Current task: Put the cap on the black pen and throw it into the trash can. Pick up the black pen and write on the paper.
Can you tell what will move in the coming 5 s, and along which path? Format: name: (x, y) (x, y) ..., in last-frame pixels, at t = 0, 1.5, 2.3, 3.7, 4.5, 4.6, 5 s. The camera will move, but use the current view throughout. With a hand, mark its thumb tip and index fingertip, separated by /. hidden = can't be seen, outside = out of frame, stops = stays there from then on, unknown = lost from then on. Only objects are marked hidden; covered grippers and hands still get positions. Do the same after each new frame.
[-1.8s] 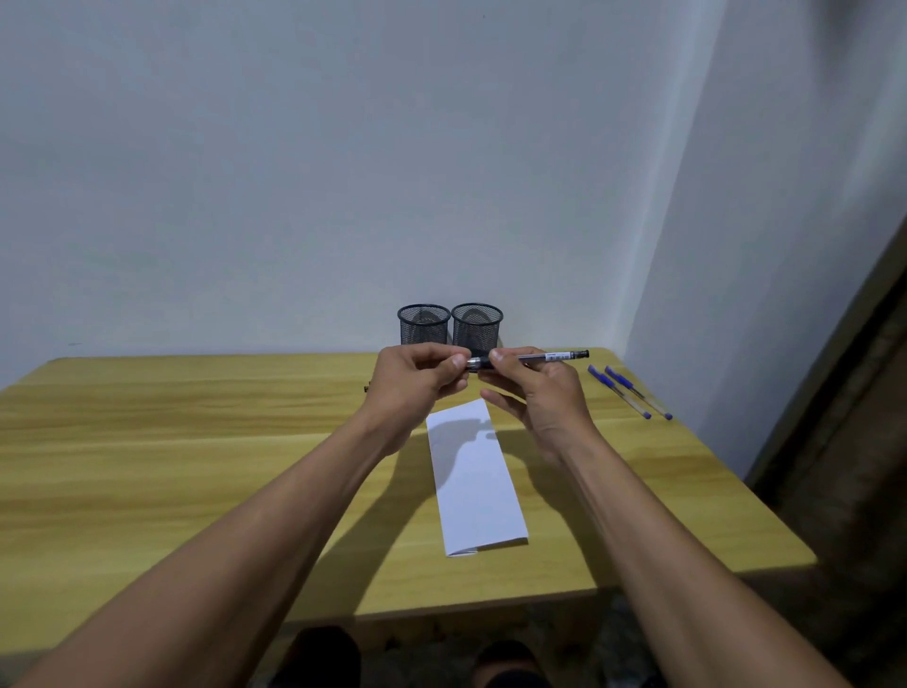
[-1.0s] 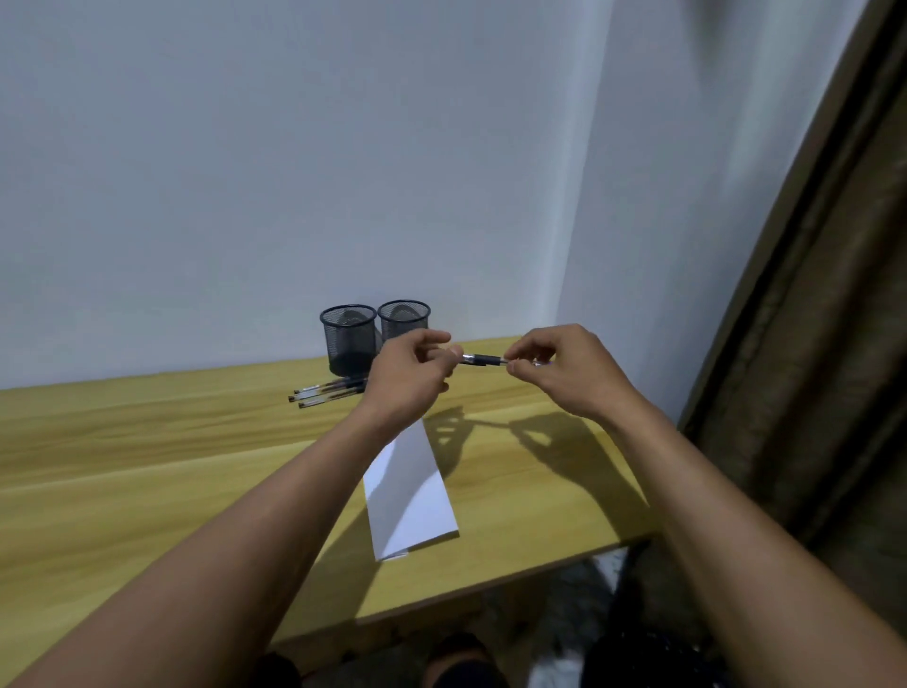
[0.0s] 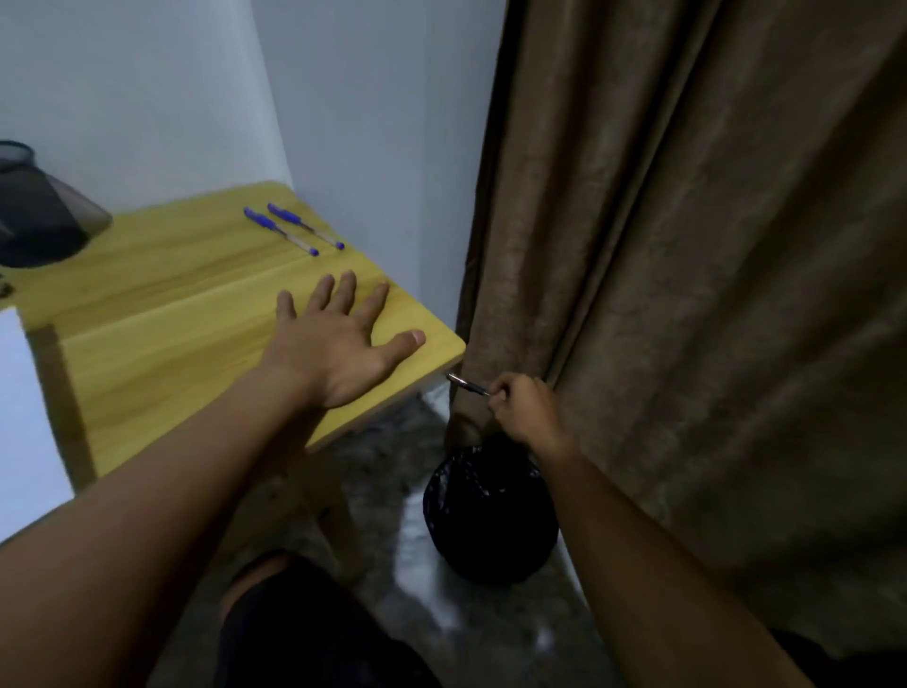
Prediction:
left hand: (418, 330)/(386, 276) (415, 321)/(376, 283) outside outside outside outside outside
right hand: (496, 399)/(489, 398) (517, 352)/(519, 333) (1, 275)/(41, 243) outside outside outside outside

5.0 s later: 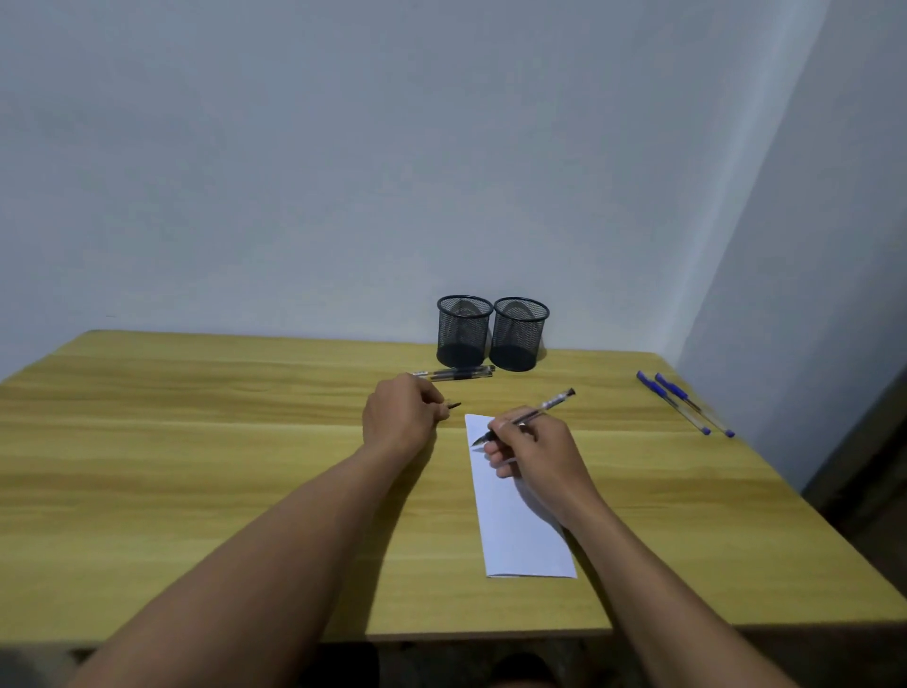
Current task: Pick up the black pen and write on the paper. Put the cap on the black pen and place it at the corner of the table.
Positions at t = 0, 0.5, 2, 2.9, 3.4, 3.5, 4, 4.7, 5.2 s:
black gel pen: (524, 418) (526, 423) (531, 429) (554, 385) (559, 382) (560, 379) (564, 376) (557, 368) (620, 373)
black pen cap: (449, 406) (442, 407) (442, 407) (443, 406) (474, 389) (485, 385) (503, 377) (502, 363) (565, 358)
left hand: (447, 407)/(443, 401) (477, 476)/(451, 443) (477, 476)/(449, 437) (432, 403)/(429, 400) (459, 390)/(463, 383) (469, 386)/(474, 379) (492, 383)/(497, 376) (488, 363)/(493, 359) (553, 346)/(551, 350)
right hand: (498, 420)/(489, 432) (492, 432)/(497, 450) (499, 445)/(507, 457) (520, 385)/(514, 398) (522, 378)/(522, 378) (523, 376)/(522, 376) (525, 371)/(527, 372) (551, 370)/(550, 366) (617, 371)/(612, 374)

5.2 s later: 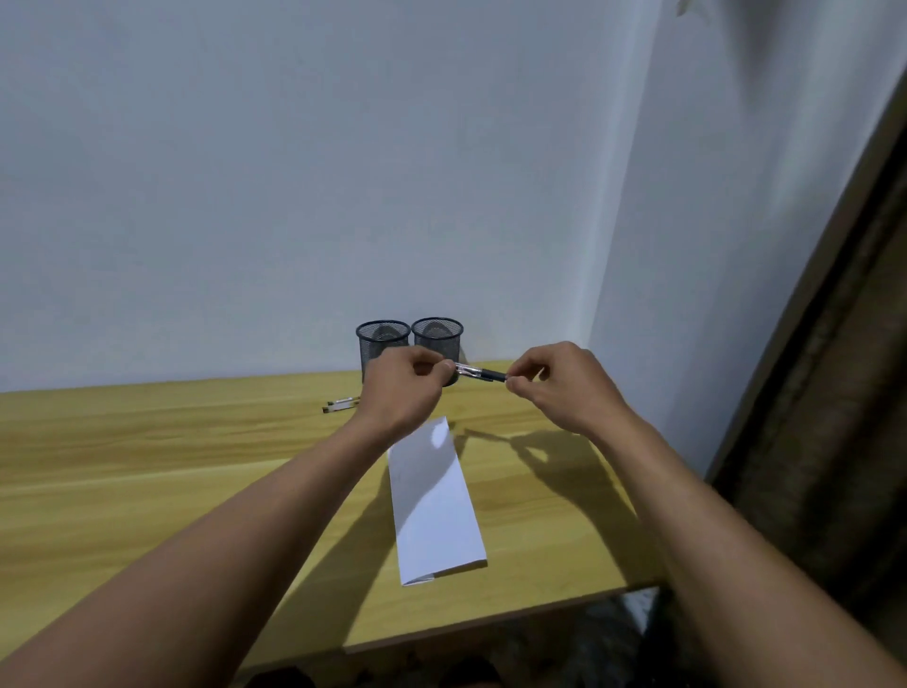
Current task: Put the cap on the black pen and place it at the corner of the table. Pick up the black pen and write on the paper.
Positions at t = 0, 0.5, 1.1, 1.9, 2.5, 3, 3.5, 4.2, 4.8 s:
black gel pen: (510, 379) (565, 397) (553, 392) (559, 404) stops
black gel pen: (374, 401) (374, 401) (374, 401) (371, 401) (374, 395) (432, 342) (419, 360) (425, 363) (464, 367)
black pen cap: (466, 370) (541, 382) stops
black pen cap: hidden hidden hidden hidden hidden hidden (366, 378) (370, 373) (338, 395)
left hand: (452, 360)/(453, 365) (548, 428)/(516, 389) (544, 430)/(516, 400) (346, 414)/(346, 421) (341, 398)/(350, 391) (385, 362)/(392, 376) (362, 377)/(367, 372) (365, 366)/(370, 377) (334, 387)/(339, 392)
right hand: (512, 377)/(508, 380) (574, 401)/(567, 406) (559, 391)/(564, 396) (405, 386)/(389, 389) (397, 392)/(393, 395) (410, 364)/(413, 358) (387, 364)/(386, 369) (395, 363)/(393, 369) (434, 366)/(431, 373)

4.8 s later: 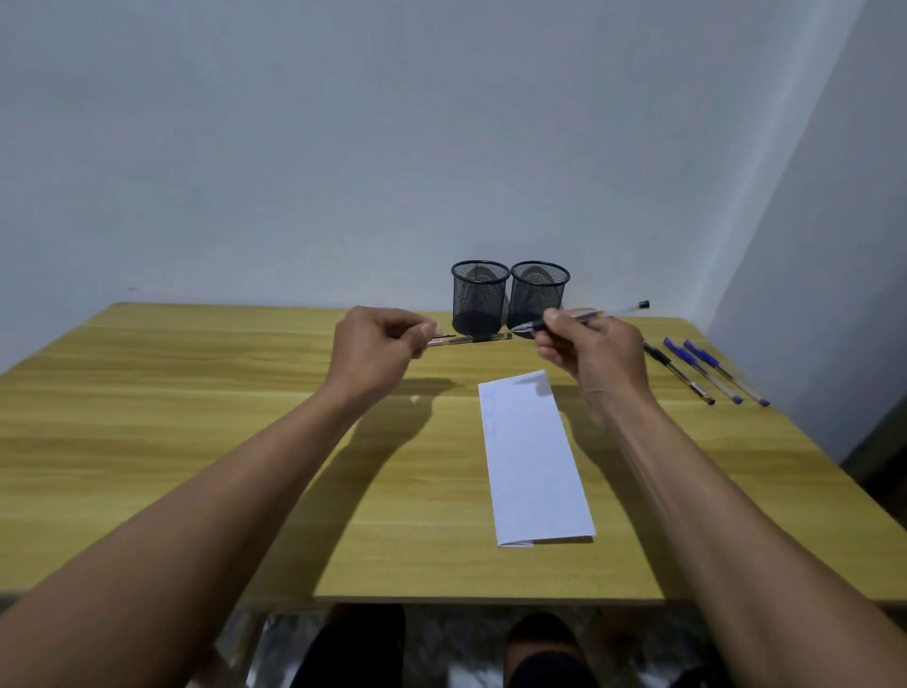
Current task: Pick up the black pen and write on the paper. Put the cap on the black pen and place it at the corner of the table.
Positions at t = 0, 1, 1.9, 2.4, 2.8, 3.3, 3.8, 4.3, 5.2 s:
black gel pen: (578, 318) (549, 403) (550, 411) (555, 408) (556, 404) (547, 392) (593, 354) (614, 318) (613, 335)
black pen cap: (435, 335) (473, 375) (473, 375) (473, 375) (473, 375) (473, 375) (472, 367) (546, 320) (562, 333)
left hand: (431, 325)/(435, 332) (496, 466)/(467, 406) (498, 475)/(468, 409) (498, 473)/(469, 409) (498, 475)/(467, 409) (493, 446)/(465, 424) (463, 366)/(465, 362) (526, 339)/(530, 327) (560, 338)/(570, 322)
right hand: (544, 313)/(540, 321) (511, 417)/(514, 429) (514, 427)/(523, 445) (522, 422)/(532, 442) (523, 418)/(534, 438) (522, 406)/(527, 421) (557, 349)/(555, 359) (586, 320)/(585, 319) (597, 328)/(595, 327)

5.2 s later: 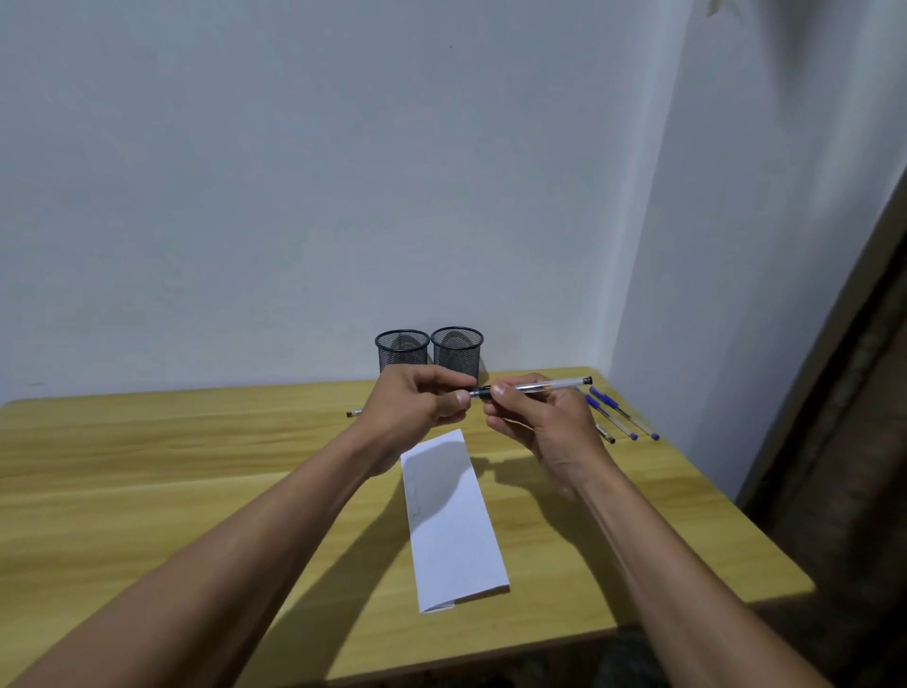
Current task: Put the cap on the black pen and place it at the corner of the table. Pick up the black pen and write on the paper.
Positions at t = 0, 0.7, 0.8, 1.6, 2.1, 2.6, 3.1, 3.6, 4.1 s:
black gel pen: (523, 389) (567, 401) (571, 407) (555, 409) (570, 419) stops
black gel pen: (354, 413) (354, 413) (354, 413) (354, 413) (400, 396) (395, 394) (448, 341) (434, 386) (425, 415)
black pen cap: (472, 393) (536, 370) (542, 378) (546, 398) stops
black pen cap: hidden hidden hidden hidden hidden hidden (420, 383) (399, 399) (376, 430)
left hand: (465, 399)/(472, 384) (531, 382)/(516, 359) (538, 403)/(521, 375) (526, 413)/(516, 387) (377, 403)/(375, 394) (376, 412)/(380, 398) (413, 381)/(421, 384) (394, 401)/(397, 394) (367, 432)/(373, 427)
right hand: (493, 388)/(493, 387) (581, 401)/(577, 406) (584, 409)/(576, 413) (553, 401)/(554, 394) (440, 394)/(431, 394) (424, 398)/(417, 395) (438, 360)/(444, 353) (423, 381)/(421, 388) (420, 410)/(417, 423)

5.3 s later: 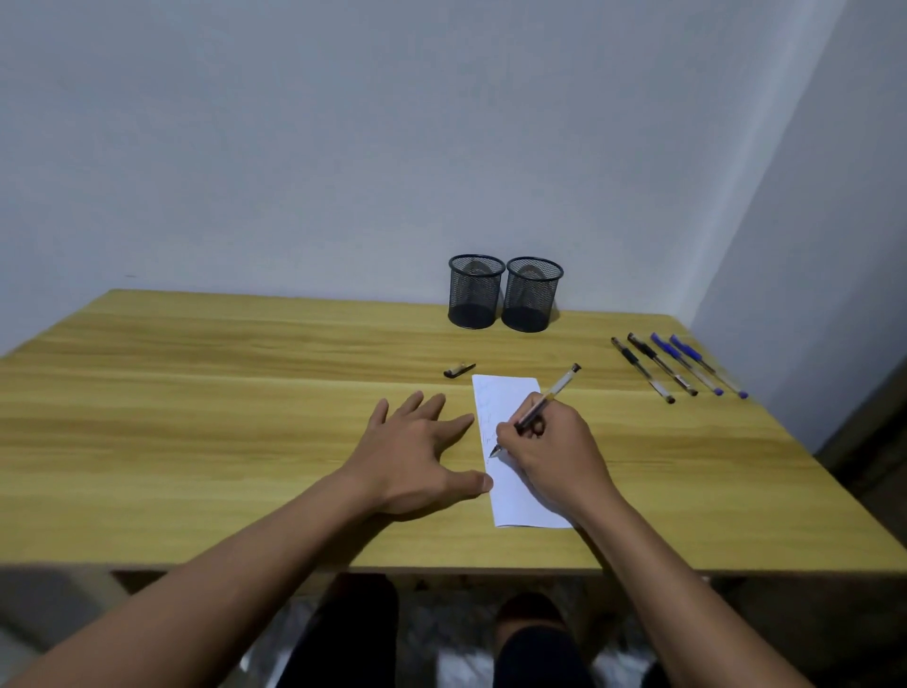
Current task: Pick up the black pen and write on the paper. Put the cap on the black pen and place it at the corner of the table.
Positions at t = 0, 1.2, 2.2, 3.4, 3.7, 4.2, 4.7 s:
black gel pen: (537, 410) (552, 398) (578, 332) (582, 313) (571, 318) (585, 329) (646, 362)
black pen cap: (459, 370) (459, 370) (499, 345) (524, 323) (517, 318) (545, 313) (621, 337)
left hand: (490, 478)/(473, 408) (488, 474)/(471, 405) (483, 349)/(484, 343) (508, 328)/(515, 324) (497, 321)/(504, 319) (531, 309)/(536, 300) (609, 372)/(589, 322)
right hand: (500, 424)/(514, 438) (520, 408)/(522, 423) (543, 327)/(540, 329) (546, 307)/(540, 314) (570, 320)/(572, 313) (589, 329)/(584, 336) (655, 367)/(644, 374)

